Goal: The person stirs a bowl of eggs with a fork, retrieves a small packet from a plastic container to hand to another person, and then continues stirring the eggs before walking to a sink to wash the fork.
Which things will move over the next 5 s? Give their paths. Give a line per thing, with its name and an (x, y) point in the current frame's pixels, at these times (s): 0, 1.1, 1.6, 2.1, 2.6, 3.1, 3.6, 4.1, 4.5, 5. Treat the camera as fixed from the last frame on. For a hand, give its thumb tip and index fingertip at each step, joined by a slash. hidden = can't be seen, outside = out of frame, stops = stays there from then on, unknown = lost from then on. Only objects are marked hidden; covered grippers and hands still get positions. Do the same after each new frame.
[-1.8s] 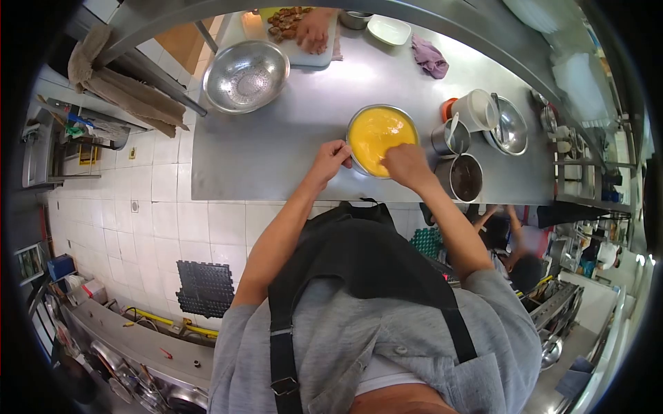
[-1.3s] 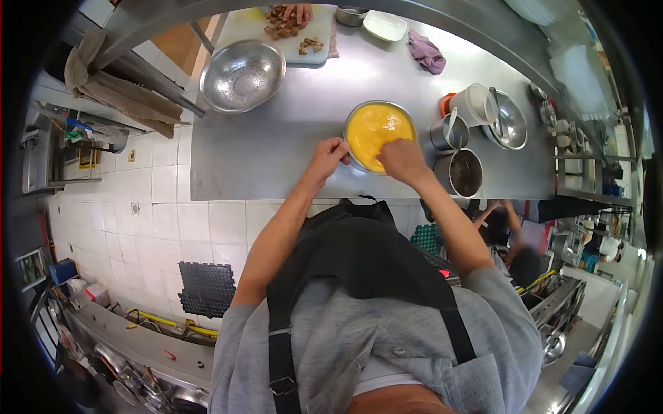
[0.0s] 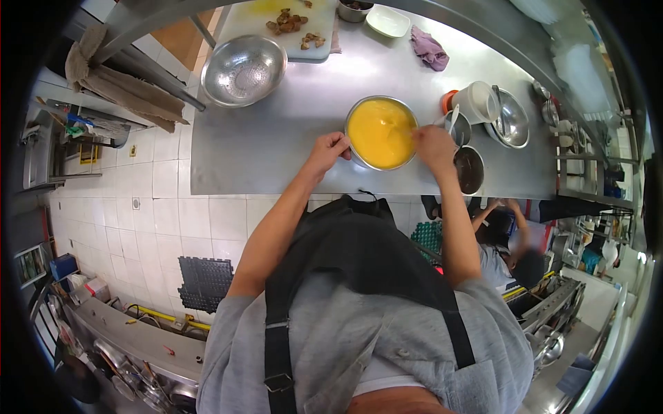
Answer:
metal fork: (400, 126) (375, 130) (384, 128) (389, 119) (396, 124) (402, 129) (409, 125) (405, 126) (389, 118) (389, 115)
right hand: (411, 135)/(416, 142) (378, 127)/(389, 130) (387, 130)/(395, 133) (395, 119)/(403, 124) (403, 123)/(411, 128) (410, 129)/(417, 133) (413, 126)/(421, 127) (414, 125)/(418, 127) (394, 116)/(402, 122) (392, 113)/(403, 117)

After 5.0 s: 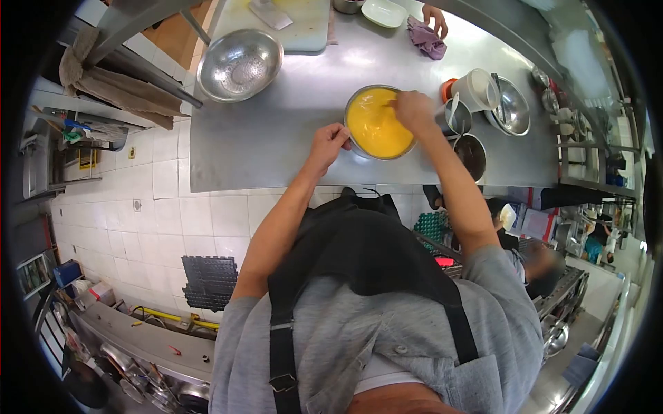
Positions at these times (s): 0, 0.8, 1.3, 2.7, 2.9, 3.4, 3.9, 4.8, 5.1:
metal fork: (388, 105) (389, 149) (391, 144) (406, 140) (380, 118) (380, 111) (391, 111) (383, 113) (391, 148)
right hand: (392, 102)/(402, 106) (392, 144)/(401, 142) (397, 143)/(403, 141) (411, 140)/(414, 142) (388, 119)/(393, 121) (383, 111)/(392, 114) (395, 113)/(401, 117) (390, 117)/(398, 120) (395, 142)/(403, 145)

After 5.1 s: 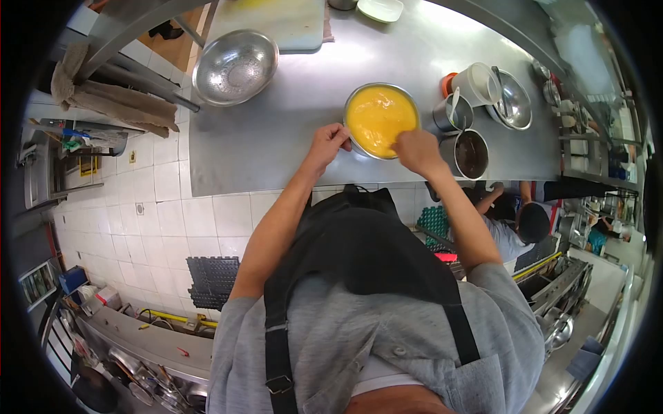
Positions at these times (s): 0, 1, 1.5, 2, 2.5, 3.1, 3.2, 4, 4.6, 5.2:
metal bowl of beaten eggs: (381, 121) (381, 121) (382, 121) (382, 121) (385, 120) (387, 120) (393, 120) (536, 151) (516, 159) (509, 154)
metal fork: (392, 147) (413, 114) (406, 110) (421, 120) (411, 117) (406, 109) (413, 109) (554, 149) (530, 161) (523, 164)
left hand: (350, 129)/(350, 139) (349, 129)/(348, 139) (348, 130)/(349, 139) (348, 128)/(347, 136) (343, 121)/(342, 120) (352, 116)/(347, 112) (358, 115)/(352, 110) (518, 130)/(517, 123) (504, 140)/(505, 136) (493, 131)/(494, 128)
right hand: (396, 141)/(404, 143) (419, 123)/(424, 130) (412, 120)/(417, 125) (445, 134)/(455, 148) (427, 134)/(424, 141) (424, 129)/(420, 139) (432, 131)/(427, 141) (558, 176)/(549, 179) (530, 178)/(524, 182) (526, 180)/(520, 183)

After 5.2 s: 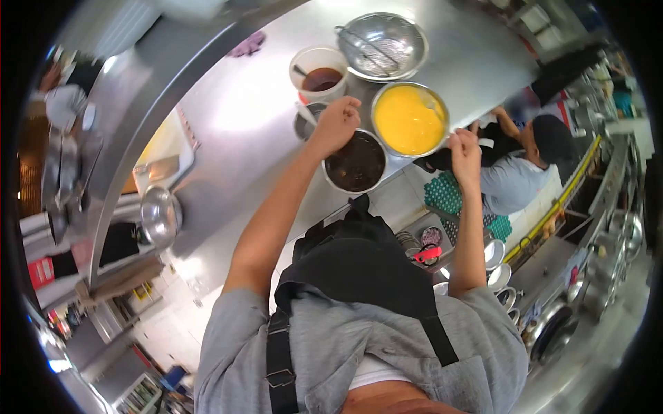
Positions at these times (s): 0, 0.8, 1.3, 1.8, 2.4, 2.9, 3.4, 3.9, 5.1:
metal fork: (439, 116) (196, 237) (148, 303) (133, 328) (118, 322) (110, 335) (105, 337) (102, 338) (95, 322)
left hand: (355, 120)/(356, 112) outside (169, 374)/(167, 371) (260, 367)/(263, 365) (173, 372)/(174, 370) (180, 362)/(181, 361) (154, 375)/(155, 373) (130, 365)/(130, 364) (95, 322)/(95, 321)
right hand: (454, 135)/(451, 142) (215, 241)/(222, 245) (167, 308)/(169, 308) (133, 327)/(136, 328) (119, 321)/(122, 323) (111, 333)/(113, 334) (106, 336)/(108, 338) (103, 337)/(104, 338) (93, 321)/(94, 320)

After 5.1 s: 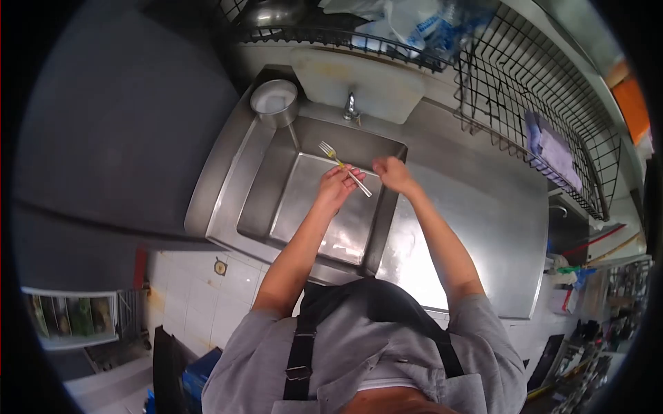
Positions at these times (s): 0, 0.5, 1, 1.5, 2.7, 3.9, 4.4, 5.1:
metal fork: (344, 168) (325, 141) (341, 133) (347, 131) (347, 142) (347, 155) (346, 152) (356, 145)
left hand: (347, 169)/(350, 167) (329, 144)/(331, 141) (351, 138)/(351, 136) (351, 134)/(352, 133) (351, 140)/(354, 144) (350, 141)/(352, 142) (348, 142)/(354, 142) (356, 141)/(358, 137)
right hand: (377, 167)/(377, 170) (360, 128)/(361, 118) (352, 143)/(351, 142) (353, 144)/(352, 152) (353, 163)/(348, 169) (347, 126)/(345, 134) (342, 128)/(341, 137) (350, 154)/(354, 146)

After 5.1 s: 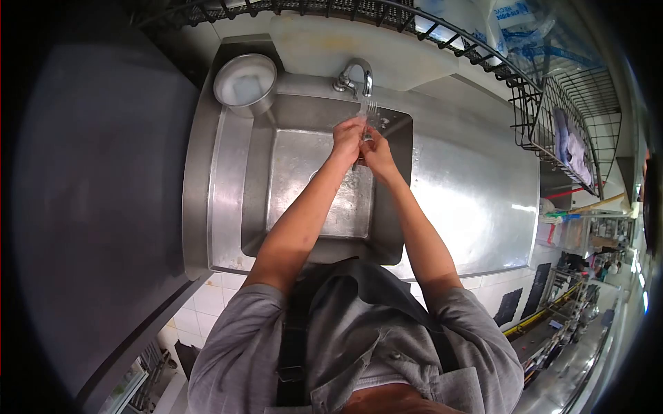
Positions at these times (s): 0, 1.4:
metal fork: (366, 129) (328, 120)
left hand: (364, 124)/(365, 118) (328, 118)/(331, 114)
right hand: (362, 143)/(363, 130) (338, 119)/(346, 127)

